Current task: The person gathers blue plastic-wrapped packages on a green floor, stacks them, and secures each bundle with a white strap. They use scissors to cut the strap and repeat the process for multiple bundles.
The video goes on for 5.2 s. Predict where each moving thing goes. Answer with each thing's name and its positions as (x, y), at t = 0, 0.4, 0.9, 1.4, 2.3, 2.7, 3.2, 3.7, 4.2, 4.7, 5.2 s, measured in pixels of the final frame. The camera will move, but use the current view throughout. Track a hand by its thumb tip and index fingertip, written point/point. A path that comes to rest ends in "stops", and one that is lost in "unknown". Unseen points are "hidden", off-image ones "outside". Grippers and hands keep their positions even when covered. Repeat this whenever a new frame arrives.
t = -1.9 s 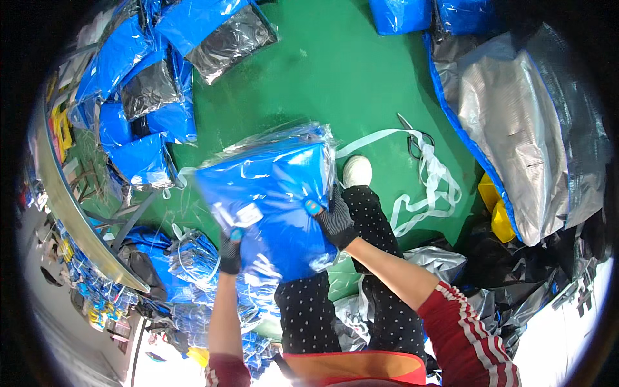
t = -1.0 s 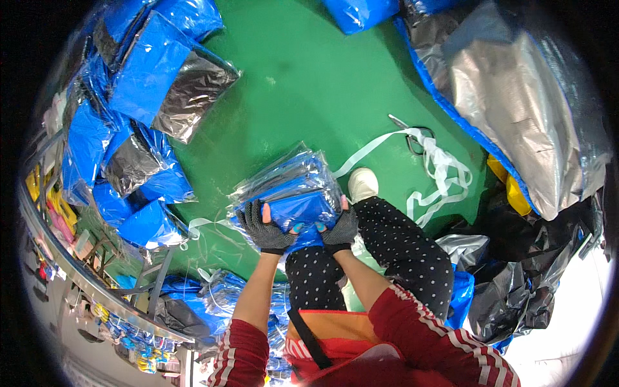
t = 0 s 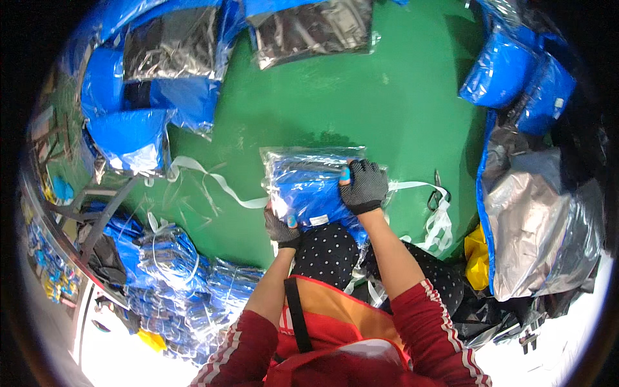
stack of blue plastic-wrapped packages: (317, 192) (324, 205) stops
long white strap: (435, 213) (435, 213) (423, 218) (356, 212) (373, 187) (383, 196) (367, 183) (347, 183) (330, 240) (324, 221) (326, 206)
left hand: (289, 210)/(268, 201) (226, 204)/(233, 193) (216, 215)/(225, 217) (356, 340)/(363, 322) (353, 266)/(358, 252) (360, 279)/(355, 259) (318, 297)/(315, 290) (371, 249)/(374, 243) (302, 273)/(297, 264) (302, 307)/(297, 301) (278, 296)/(286, 295)
right hand: (344, 177)/(352, 162) (392, 169)/(409, 160) (405, 216)/(401, 211) (332, 271)/(352, 235) (439, 278)/(445, 272) (393, 252)/(373, 246) (461, 275)/(469, 269) (385, 208)/(379, 216) (400, 302)/(392, 293) (367, 210)/(362, 196) (311, 145)/(307, 134)

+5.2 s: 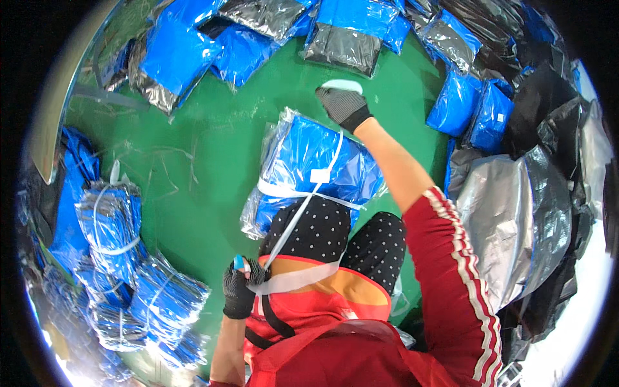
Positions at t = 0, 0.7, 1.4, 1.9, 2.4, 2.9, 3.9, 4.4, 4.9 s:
stack of blue plastic-wrapped packages: (314, 169) (314, 169) (306, 199) (302, 197) (301, 199) (309, 198) (274, 152) (288, 184) (286, 162)
long white strap: (305, 201) (324, 210) (314, 227) (286, 210) (281, 213) (284, 210) (273, 153) (288, 192) (285, 179)
left hand: (236, 266)/(245, 276) (241, 259)/(245, 266) (263, 251)/(257, 246) (262, 252)/(251, 251) (259, 256)/(248, 256) (260, 254)/(249, 251) (212, 181)/(211, 179) (234, 250)/(231, 251) (213, 251)/(207, 253)
right hand: (326, 102)/(324, 98) (368, 117)/(363, 103) (352, 150)/(355, 142) (342, 153)/(345, 149) (346, 166)/(348, 163) (345, 161)/(344, 157) (347, 136)/(350, 126) (350, 199)/(351, 201) (365, 178)/(359, 188)

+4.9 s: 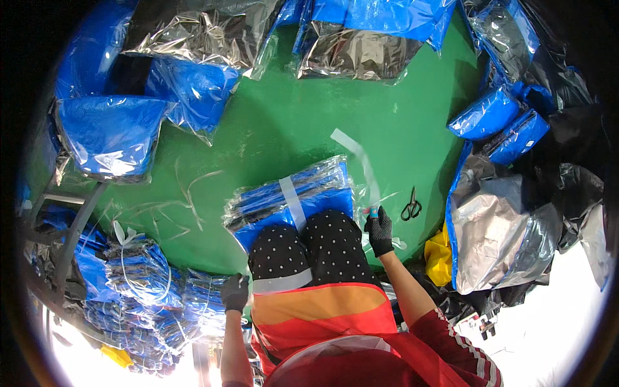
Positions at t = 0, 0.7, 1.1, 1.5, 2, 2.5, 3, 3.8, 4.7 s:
long white strap: (292, 203) (296, 224) (279, 212) (284, 204) (288, 204) (300, 207) (277, 250) (279, 261) (253, 229)
left hand: (245, 279)/(239, 277) (269, 252)/(265, 239) (279, 214)/(282, 211) (273, 202)/(263, 203) (278, 192)/(271, 191) (235, 276)/(224, 270) (240, 234)/(241, 231) (237, 260)/(241, 263) (192, 282)/(187, 265)
right hand: (373, 210)/(366, 215) (305, 251)/(299, 247) (254, 195)/(242, 191) (290, 189)/(283, 185) (284, 192)/(285, 179) (306, 229)/(304, 219) (282, 291)/(275, 286) (241, 237)/(241, 232) (232, 256)/(237, 245)

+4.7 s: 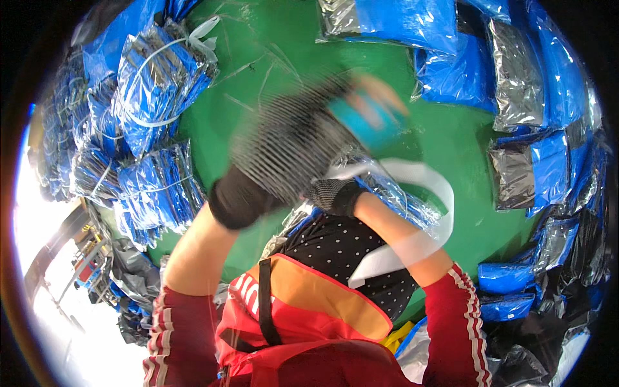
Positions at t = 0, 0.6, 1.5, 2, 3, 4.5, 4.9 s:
long white strap: (430, 189) (369, 196) (380, 216) (406, 221) (325, 175) (310, 234) (308, 231)
left hand: (325, 139)/(333, 122) (303, 179)/(312, 188) (307, 167)/(310, 168) (295, 178)/(298, 181) (278, 188)/(275, 189) (312, 200)/(314, 193) (302, 200)/(307, 182)
right hand: (303, 181)/(310, 178) (315, 191)/(310, 183) (297, 201)/(308, 217) (314, 181)/(325, 206) (316, 202)/(323, 201) (318, 194)/(316, 186) (325, 197)/(317, 187)

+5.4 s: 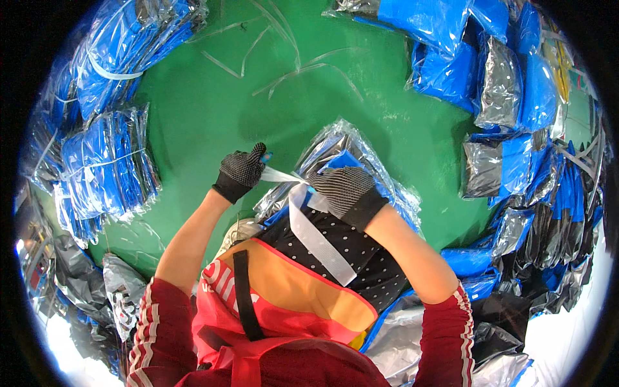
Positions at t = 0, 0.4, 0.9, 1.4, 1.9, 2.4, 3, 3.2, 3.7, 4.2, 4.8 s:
stack of blue plastic-wrapped packages: (346, 169) (346, 169) (346, 169) (346, 169) (346, 169) (344, 201) (225, 114) (73, 108) hidden hidden hidden
long white strap: (295, 193) (316, 216) (347, 231) (313, 215) (266, 218) (263, 271) (242, 276) (242, 276) (316, 294) (362, 302) (391, 317)
black scissors: hidden hidden (363, 291) (371, 278) (336, 263) (336, 267) (214, 192) (164, 156) (347, 324) (343, 280) (344, 268)
left hand: (264, 157)/(261, 144) (266, 174)/(264, 149) (317, 209)/(319, 194) (276, 193)/(289, 167) (217, 197)/(227, 190) (229, 225)/(236, 208) (107, 136)/(105, 106) unknown
right hand: (322, 184)/(316, 181) (339, 190)/(344, 183) (389, 271)/(390, 270) (362, 279)/(366, 281) (335, 289)/(329, 265) (336, 262)/(348, 250) (279, 205)/(289, 172) (184, 191)/(190, 151) (349, 313)/(348, 309) (328, 275)/(333, 267) (333, 264)/(335, 254)

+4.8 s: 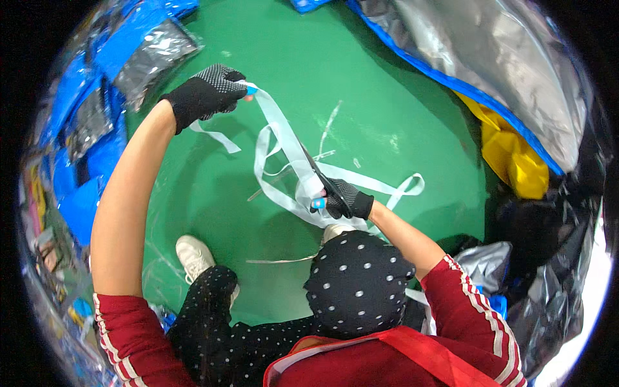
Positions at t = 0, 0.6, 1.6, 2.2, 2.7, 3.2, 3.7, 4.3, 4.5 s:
long white strap: (295, 164) (360, 192) (397, 88) (369, 218) (366, 215) (365, 175) (372, 182) (369, 175) (366, 169)
black scissors: (324, 181) (438, 155) outside (567, 262) (411, 261) (402, 261) (396, 201) (422, 236) (414, 216)
left hand: (251, 91)/(244, 101) (272, 154)/(283, 127) (194, 45)/(207, 2) (181, 59)/(187, 56) (272, 150)/(283, 131) (218, 5)/(235, 2) (256, 68)/(266, 70) (254, 102)/(262, 99) (242, 99)/(249, 99)
right hand: (317, 199)/(313, 191) (430, 165)/(435, 165) (473, 23)/(489, 30) (558, 262)/(558, 264) (406, 260)/(398, 262) (388, 262)/(393, 263) (386, 210)/(398, 210) (411, 234)/(411, 242) (412, 216)/(414, 221)

